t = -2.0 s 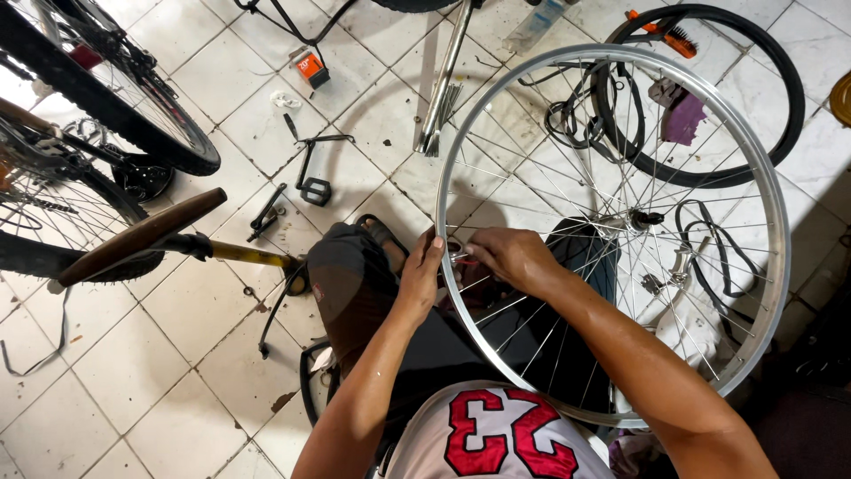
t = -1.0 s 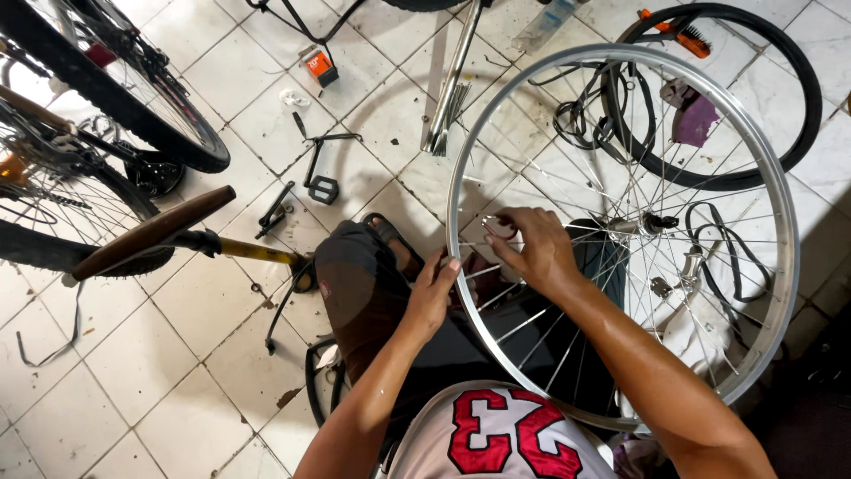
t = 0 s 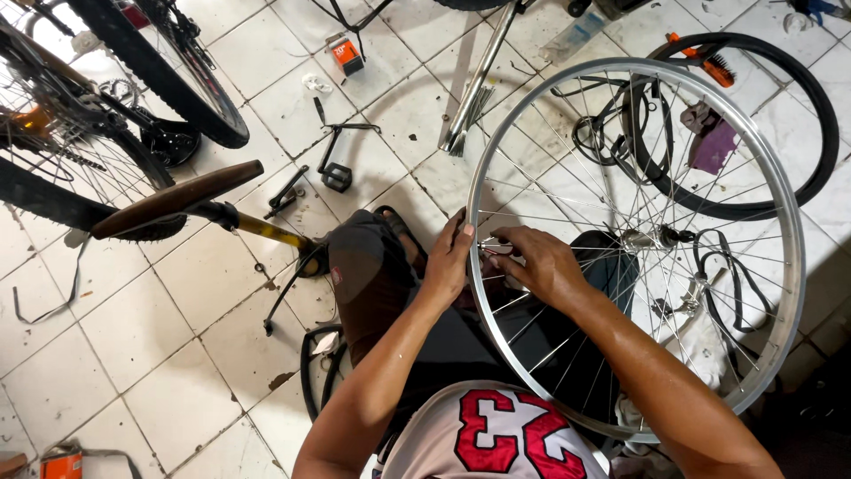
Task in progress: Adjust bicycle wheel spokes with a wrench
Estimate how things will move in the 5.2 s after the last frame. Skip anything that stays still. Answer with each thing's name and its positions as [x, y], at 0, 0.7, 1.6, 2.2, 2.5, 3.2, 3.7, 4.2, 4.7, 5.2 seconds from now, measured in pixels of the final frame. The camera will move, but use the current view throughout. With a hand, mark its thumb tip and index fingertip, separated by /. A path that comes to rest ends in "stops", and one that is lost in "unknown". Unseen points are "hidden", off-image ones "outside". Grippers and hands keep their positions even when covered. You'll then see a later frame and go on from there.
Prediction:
small metal spoke wrench: [496, 246] [491, 247] [501, 241] [492, 223] [497, 203] [487, 215] [492, 223] [485, 241] [508, 233] [489, 211]
left hand: [469, 227]/[462, 212] [484, 246]/[469, 217] [497, 229]/[474, 204] [486, 212]/[464, 186] [490, 197]/[469, 170] [488, 205]/[466, 181] [479, 192]/[468, 181] [465, 190]/[459, 191] [472, 187]/[463, 178] [472, 191]/[465, 177]
right hand: [494, 258]/[494, 234] [495, 261]/[493, 241] [499, 251]/[495, 225] [490, 239]/[491, 214] [496, 209]/[501, 197] [492, 215]/[497, 214] [486, 236]/[496, 222] [483, 243]/[486, 231] [499, 244]/[505, 222] [490, 222]/[491, 199]

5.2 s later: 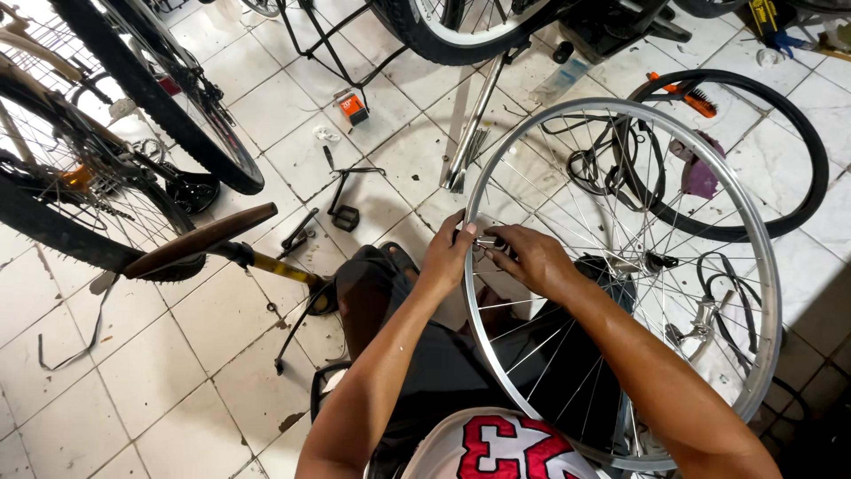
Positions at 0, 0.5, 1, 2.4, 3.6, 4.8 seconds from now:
small metal spoke wrench: [487, 242] [491, 246] [506, 236] [496, 238] [502, 243] [503, 245]
left hand: [471, 225]/[464, 213] [485, 237]/[469, 213] [500, 216]/[485, 197] [483, 218]/[477, 210] [495, 234]/[476, 213] [493, 226]/[485, 215]
right hand: [488, 252]/[488, 231] [489, 262]/[487, 231] [508, 244]/[506, 227] [503, 246]/[501, 240] [506, 252]/[501, 229] [507, 245]/[505, 240]

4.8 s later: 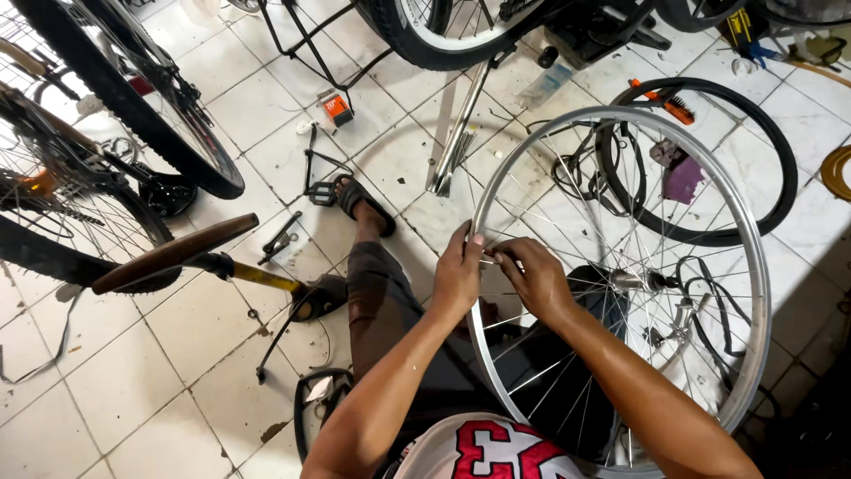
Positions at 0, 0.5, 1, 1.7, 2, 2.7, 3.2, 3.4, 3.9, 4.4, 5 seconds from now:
silver spoked bicycle wheel: [621, 287] [618, 283] [621, 284] [622, 282] [627, 281] [605, 280] [598, 276] [601, 275] [623, 278] [615, 285] [615, 290]
left hand: [479, 235]/[471, 223] [468, 232]/[461, 222] [468, 235]/[462, 226] [472, 232]/[464, 221] [488, 253]/[461, 223] [491, 262]/[464, 225] [481, 259]/[455, 227] [476, 253]/[457, 228] [483, 243]/[461, 218] [476, 235]/[458, 213] [483, 230]/[462, 209]
right hand: [493, 255]/[491, 249] [490, 271]/[488, 266] [483, 255]/[484, 250] [490, 264]/[493, 258] [484, 263]/[489, 251] [494, 280]/[500, 251] [489, 262]/[495, 262] [489, 280]/[487, 253] [490, 267]/[489, 240] [483, 264]/[489, 236] [491, 241]/[493, 235]

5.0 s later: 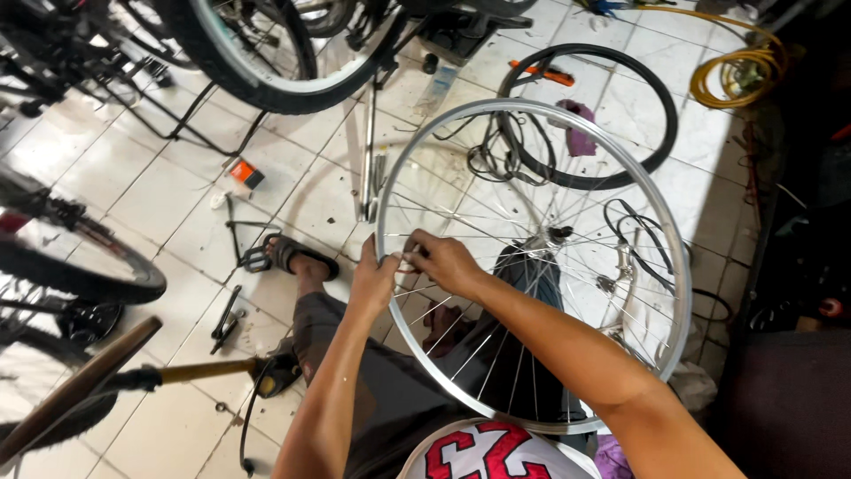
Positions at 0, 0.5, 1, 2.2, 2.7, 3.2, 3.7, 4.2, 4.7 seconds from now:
small metal spoke wrench: [406, 261] [402, 261] [405, 264] [397, 242] [401, 249] [400, 256] [397, 259] [406, 255] [404, 257]
left hand: [396, 249]/[374, 234] [392, 244]/[373, 237] [397, 243]/[375, 234] [379, 245]/[376, 240] [393, 241]/[376, 235] [382, 234]/[380, 234] [380, 236]/[378, 236] [392, 237]/[381, 234] [396, 246]/[382, 240]
right hand: [403, 257]/[406, 251] [401, 272]/[401, 255] [398, 274]/[404, 259] [397, 230]/[405, 251] [403, 251]/[408, 246] [406, 271]/[406, 258] [401, 268]/[402, 255] [412, 263]/[407, 249] [406, 269]/[411, 259]

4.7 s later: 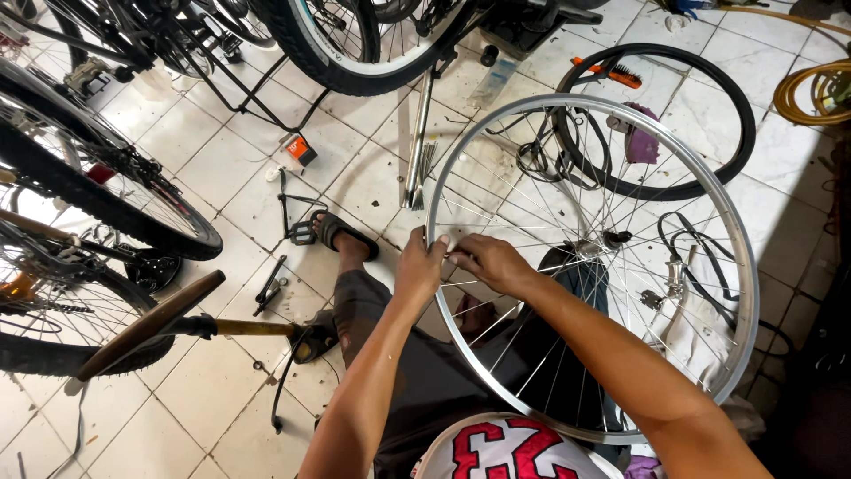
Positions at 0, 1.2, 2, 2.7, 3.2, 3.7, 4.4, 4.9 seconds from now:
left hand: [445, 237]/[430, 230] [435, 230]/[429, 230] [435, 240]/[428, 236] [428, 230]/[426, 223] [433, 228]/[430, 221] stops
right hand: [452, 261]/[458, 252] [458, 253]/[458, 244] [453, 269]/[453, 260] [460, 265]/[457, 258] [476, 255]/[465, 242] [462, 253]/[459, 247] [453, 255]/[455, 251] [457, 275]/[451, 244]

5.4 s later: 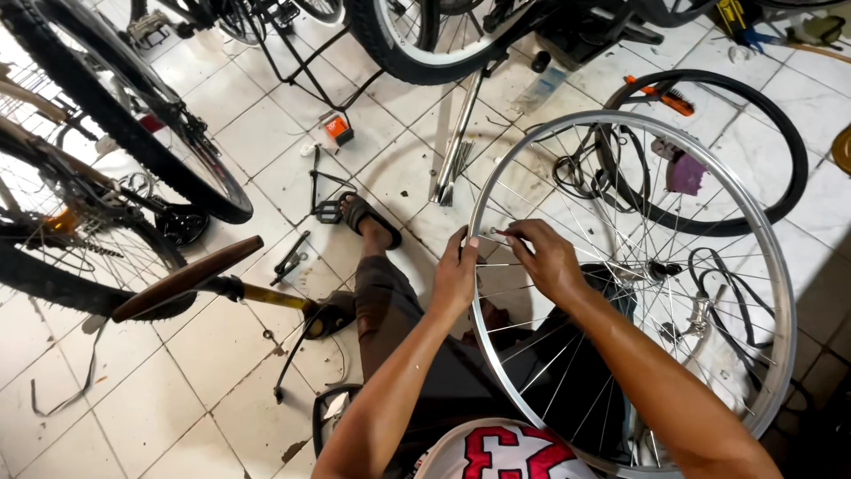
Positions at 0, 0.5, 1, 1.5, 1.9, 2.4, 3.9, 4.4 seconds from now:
silver spoked bicycle wheel: [632, 286] [633, 289] [614, 280] [587, 275] [588, 272] [637, 285] [640, 288] [625, 286]
small metal spoke wrench: [496, 234] [489, 243] [488, 247] [500, 243] [500, 243] [491, 251] [485, 263] [481, 262]
left hand: [472, 238]/[467, 230] [470, 241]/[465, 233] [480, 244]/[470, 237] [483, 239]/[472, 244] [490, 237]/[481, 243] [482, 239]/[471, 236] [468, 240]/[470, 248] [463, 237]/[460, 244]
right hand: [508, 237]/[506, 231] [497, 256]/[497, 246] [496, 262]/[484, 237] [506, 258]/[500, 239] [498, 242]/[502, 248] [496, 251]/[496, 251] [493, 260]/[495, 246] [487, 260]/[489, 261]

